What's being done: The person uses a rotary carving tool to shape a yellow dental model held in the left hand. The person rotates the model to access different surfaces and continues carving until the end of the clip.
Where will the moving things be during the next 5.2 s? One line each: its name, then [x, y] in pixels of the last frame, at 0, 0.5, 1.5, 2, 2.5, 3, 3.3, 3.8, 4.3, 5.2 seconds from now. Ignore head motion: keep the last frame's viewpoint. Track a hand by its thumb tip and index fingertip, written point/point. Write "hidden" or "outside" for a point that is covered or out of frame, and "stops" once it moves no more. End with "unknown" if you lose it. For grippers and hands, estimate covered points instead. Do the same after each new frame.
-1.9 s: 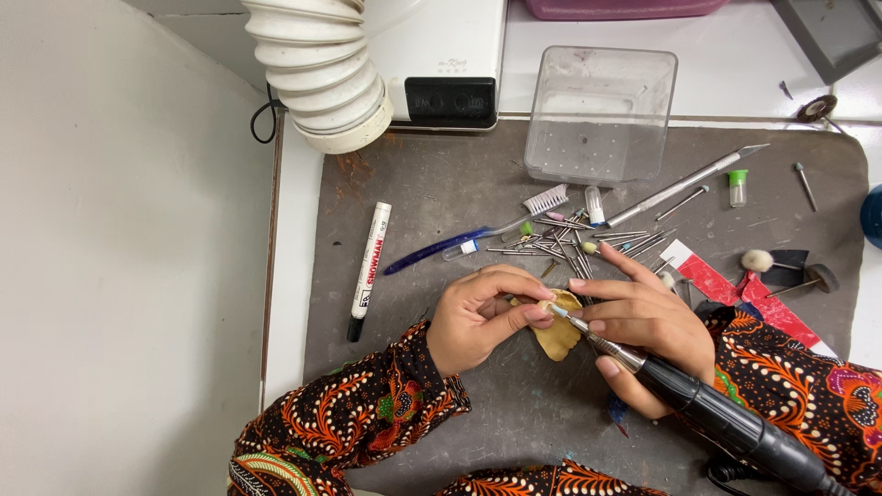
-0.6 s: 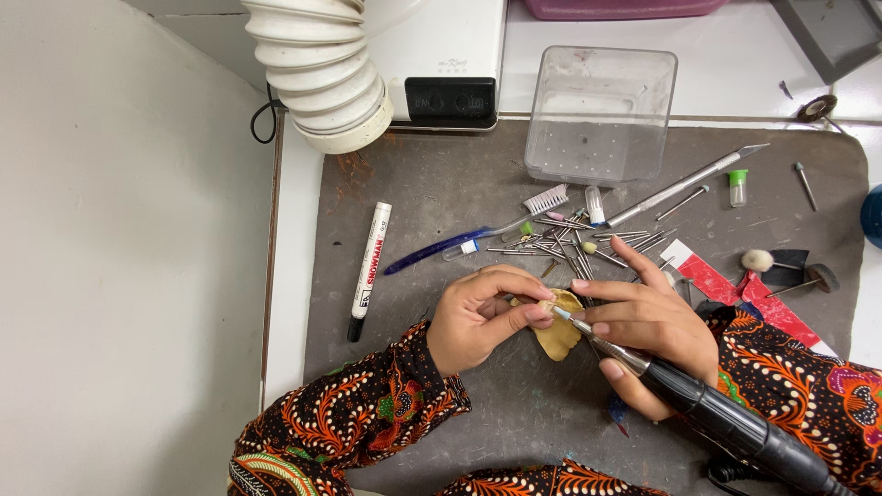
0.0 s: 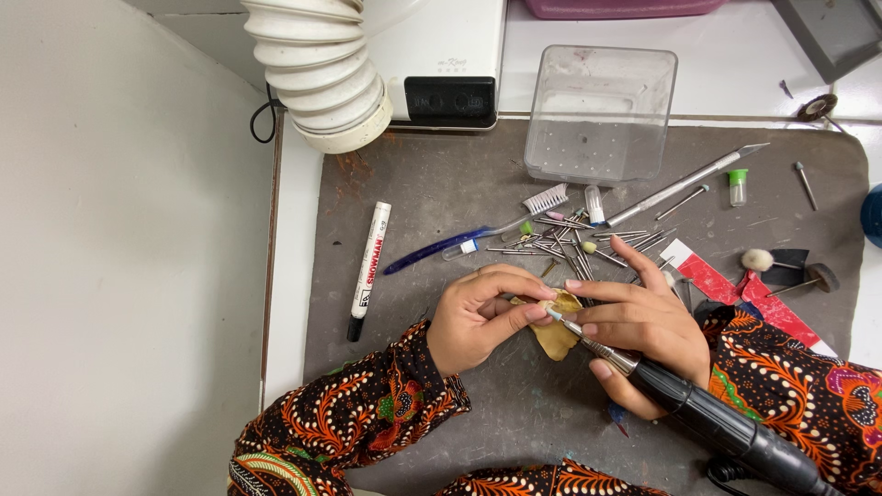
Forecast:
black rotary carving handpiece: [700, 409] [703, 407] [687, 407] [687, 410] [705, 403] [708, 404] [708, 399] stops

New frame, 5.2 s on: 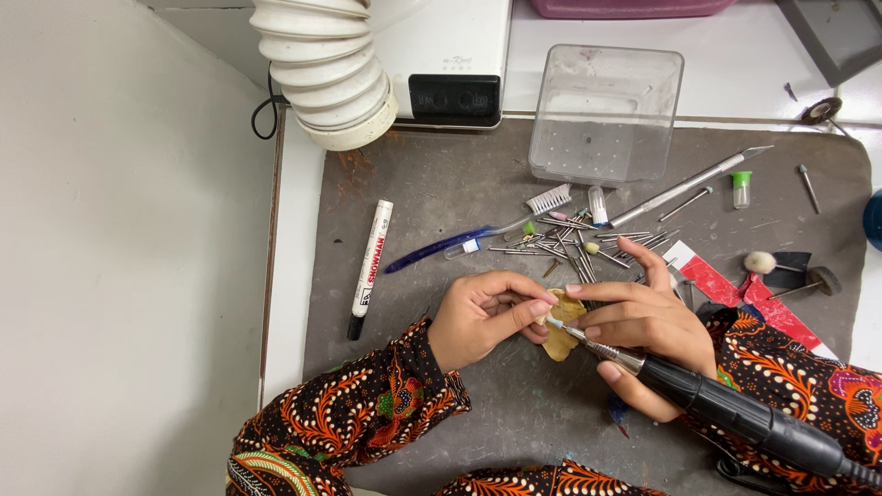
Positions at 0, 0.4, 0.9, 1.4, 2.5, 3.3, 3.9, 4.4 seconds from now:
black rotary carving handpiece: [714, 400] [710, 400] [716, 401] [732, 375] [730, 373] [701, 371] [676, 383] [640, 386]
small ivory dental bridge: [544, 317] [544, 318] [543, 316] [532, 277] [528, 302] [532, 299] [537, 320] hidden
left hand: [538, 308]/[550, 301] [538, 309]/[549, 302] [537, 307]/[550, 296] [524, 289]/[542, 259] [534, 312]/[529, 291] [517, 286]/[527, 255] [545, 329]/[534, 294] [545, 338]/[539, 312]
right hand: [605, 357]/[601, 342] [600, 356]/[597, 342] [609, 358]/[606, 340] [634, 324]/[639, 296] [629, 322]/[633, 297] [623, 306]/[628, 274] [583, 329]/[594, 303] [570, 346]/[582, 328]

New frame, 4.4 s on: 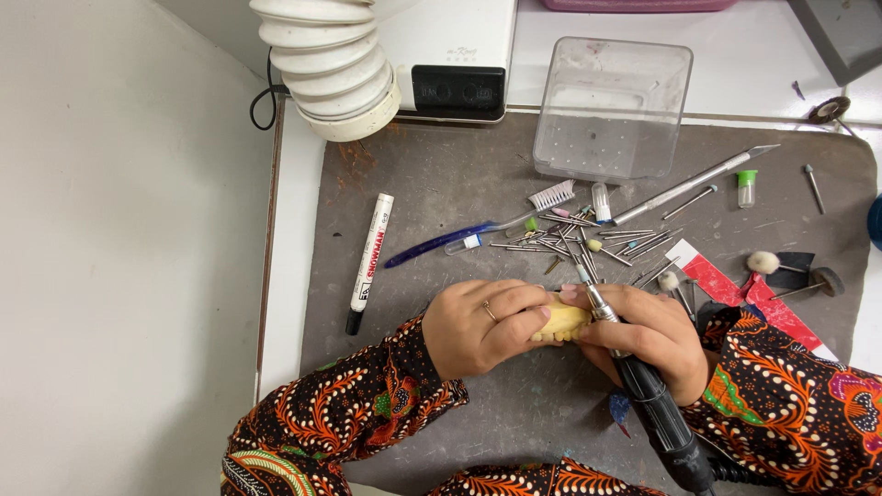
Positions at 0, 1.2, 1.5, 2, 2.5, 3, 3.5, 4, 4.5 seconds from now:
black rotary carving handpiece: [644, 386] [643, 382] [645, 381] [644, 387] [646, 383] [648, 372] [706, 331] [702, 333] [695, 354]
yellow dental model: [558, 321] [560, 316] [564, 317] [564, 321] [560, 334] [561, 338] [576, 320] [575, 322] [577, 330]
small ivory dental bridge: hidden hidden hidden hidden [544, 316] [551, 301] [557, 288] [558, 288] [563, 293]
left hand: [548, 337]/[544, 310] [557, 349]/[564, 288] [554, 347]/[565, 293] [555, 356]/[566, 302] [555, 328]/[560, 297] [548, 317]/[544, 301] [542, 329]/[563, 281] [548, 339]/[560, 277] [547, 342]/[560, 276]
right hand: [573, 345]/[586, 327] [581, 342]/[594, 327] [580, 340]/[595, 327] [583, 351]/[590, 330] [590, 346]/[590, 320] [585, 316]/[585, 306] [598, 290]/[593, 282] [600, 291]/[595, 283] [606, 300]/[607, 293]

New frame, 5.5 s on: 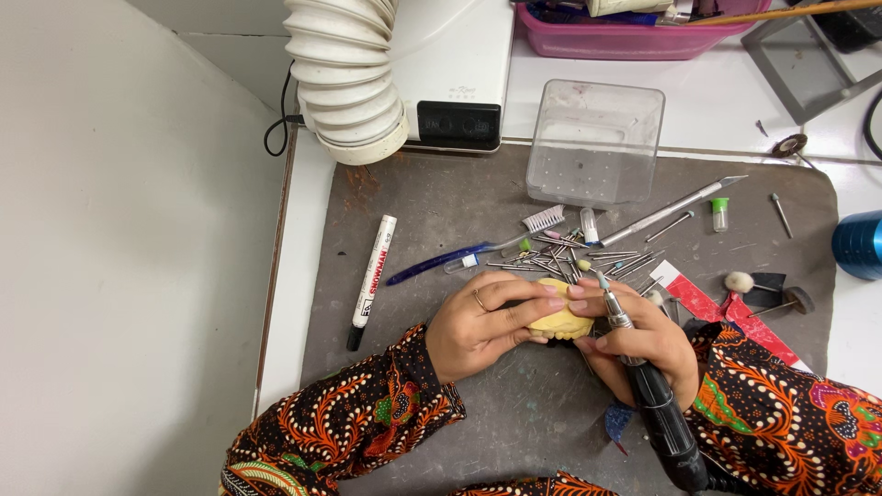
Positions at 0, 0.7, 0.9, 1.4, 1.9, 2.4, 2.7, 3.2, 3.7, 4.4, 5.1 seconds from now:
black rotary carving handpiece: [650, 389] [652, 388] [654, 382] [603, 395] [515, 445] [505, 436] [510, 438] [560, 390] [610, 407] [698, 438] [696, 435]
yellow dental model: [560, 313] [562, 311] [562, 308] [519, 337] [436, 364] [428, 366] [430, 371] [491, 342] [573, 350] [597, 402] [603, 398]
left hand: [540, 339]/[561, 303] [536, 349]/[561, 316] [539, 341]/[556, 301] [513, 357]/[503, 319] [434, 364]/[412, 343] [424, 374]/[400, 351] [429, 381]/[403, 356] [482, 353]/[469, 325] [549, 330]/[569, 329] [590, 389]/[593, 373] [589, 380]/[587, 360]
right hand: [575, 344]/[593, 347] [581, 345]/[597, 339] [580, 337]/[600, 330] [537, 346]/[543, 343] [453, 388]/[456, 395] [452, 387]/[454, 391] [450, 384]/[451, 388] [514, 348]/[522, 344] [580, 349]/[590, 348] [622, 375]/[630, 365] [624, 376]/[625, 367]

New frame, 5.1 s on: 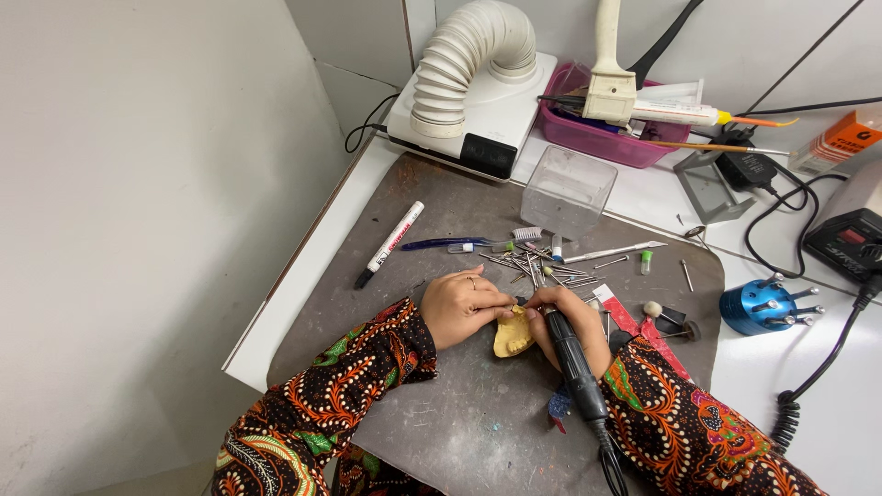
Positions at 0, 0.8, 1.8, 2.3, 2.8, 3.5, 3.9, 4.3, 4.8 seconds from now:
black rotary carving handpiece: [568, 353] [566, 352] [542, 335] [541, 343] [548, 346] stops
yellow dental model: [514, 333] [509, 321] [490, 314] stops
small ivory dental bridge: hidden [500, 279] [498, 271] [477, 270] [481, 276] [481, 271] stops
left hand: [508, 314]/[510, 302] [494, 287]/[508, 272] [493, 277]/[498, 264] [481, 276]/[475, 267] [483, 279]/[479, 272] [481, 277]/[476, 267] stops
right hand: [531, 315]/[533, 304] [527, 310]/[529, 297] [557, 311]/[537, 289] [563, 311]/[529, 289] [571, 300]/[552, 286] [569, 289]/[557, 273] [616, 277]/[592, 268] [590, 314]/[588, 301] [593, 291]/[593, 286]

